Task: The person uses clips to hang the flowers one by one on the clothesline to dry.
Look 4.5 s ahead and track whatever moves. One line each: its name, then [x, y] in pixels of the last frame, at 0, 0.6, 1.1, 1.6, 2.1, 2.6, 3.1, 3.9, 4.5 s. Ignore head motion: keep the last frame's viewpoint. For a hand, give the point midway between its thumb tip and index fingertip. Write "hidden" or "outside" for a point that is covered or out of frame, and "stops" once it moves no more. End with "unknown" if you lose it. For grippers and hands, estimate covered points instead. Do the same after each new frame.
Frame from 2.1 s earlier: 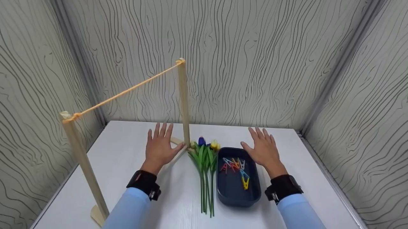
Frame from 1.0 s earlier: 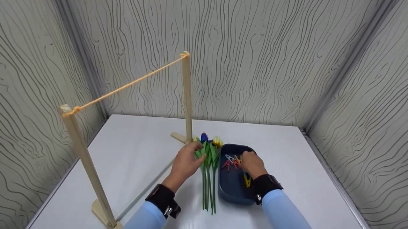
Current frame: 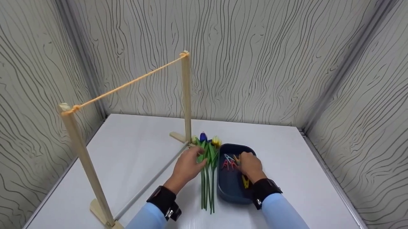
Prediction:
light blue clothespin: hidden [241, 147] [233, 138] [223, 139] [221, 143] [220, 142] [216, 134] [211, 134] [209, 132]
left hand: [212, 162] [215, 159] [221, 150] [222, 146] [223, 149] [221, 149] [218, 145] [216, 140] [215, 138]
right hand: [245, 170] [244, 152] [235, 144] [227, 144] [223, 147] [222, 143] [221, 141] [216, 145] [215, 145]

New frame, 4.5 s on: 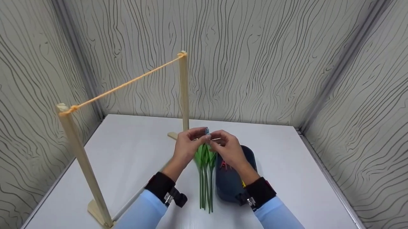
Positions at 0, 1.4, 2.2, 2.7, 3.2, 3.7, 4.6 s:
light blue clothespin: [207, 132] [202, 140] [199, 140] [197, 138] [191, 133] [191, 129] [193, 109]
blue tulip: [203, 167] [203, 167] [202, 163] [200, 166] [193, 139] [210, 114] [198, 92]
left hand: [213, 138] [209, 138] [205, 137] [202, 135] [196, 131] [197, 127] [198, 105]
right hand: [213, 145] [216, 150] [206, 175] [206, 173] [203, 147] [211, 119] [202, 96]

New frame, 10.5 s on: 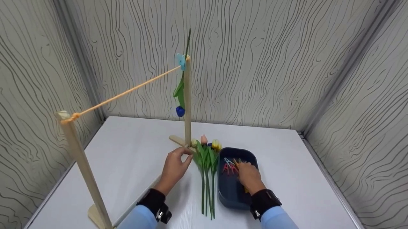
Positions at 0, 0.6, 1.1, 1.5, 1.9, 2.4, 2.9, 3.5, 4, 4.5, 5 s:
yellow clothespin: [245, 190] [245, 190] [241, 187] [238, 185] [236, 167] [233, 147] [221, 144] [207, 144] [205, 143] [204, 145] [202, 147]
left hand: [197, 160] [197, 159] [198, 159] [198, 160] [198, 161] [198, 157] [205, 150] [211, 149] [211, 148] [210, 149] [208, 149]
right hand: [245, 179] [250, 184] [243, 184] [244, 186] [242, 170] [236, 153] [224, 151] [211, 154] [210, 155] [209, 156] [207, 156]

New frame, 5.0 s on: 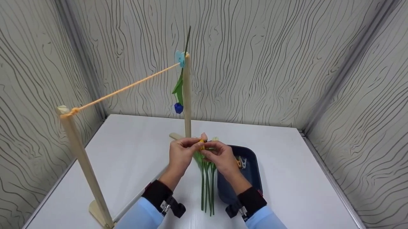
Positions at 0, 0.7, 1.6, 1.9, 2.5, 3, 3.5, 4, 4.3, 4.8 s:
yellow clothespin: [201, 144] [190, 141] [188, 142] [186, 142] [181, 138] [182, 137] [181, 130] [186, 108] [191, 94] [180, 55]
white tulip: [203, 170] [203, 170] [201, 169] [201, 167] [196, 148] [205, 135] [209, 131] [206, 125] [206, 121] [202, 100]
left hand: [207, 146] [195, 140] [193, 141] [192, 140] [186, 137] [186, 136] [185, 131] [190, 109] [194, 93] [183, 52]
right hand: [207, 153] [221, 147] [206, 172] [206, 172] [202, 151] [209, 137] [213, 130] [210, 123] [210, 119] [207, 101]

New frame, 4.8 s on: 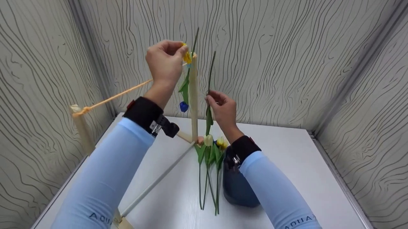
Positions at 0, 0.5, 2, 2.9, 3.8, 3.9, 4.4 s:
yellow clothespin: [187, 55] [177, 49] [181, 63] [181, 68] [182, 71] [182, 71] [177, 64]
white tulip: [208, 101] [196, 86] [183, 81] [183, 81] [184, 81] [181, 82] [180, 101]
left hand: [190, 53] [179, 46] [182, 60] [182, 64] [180, 66] [180, 65] [188, 52]
right hand: [213, 101] [203, 86] [188, 82] [189, 84] [195, 85] [198, 86] [222, 105]

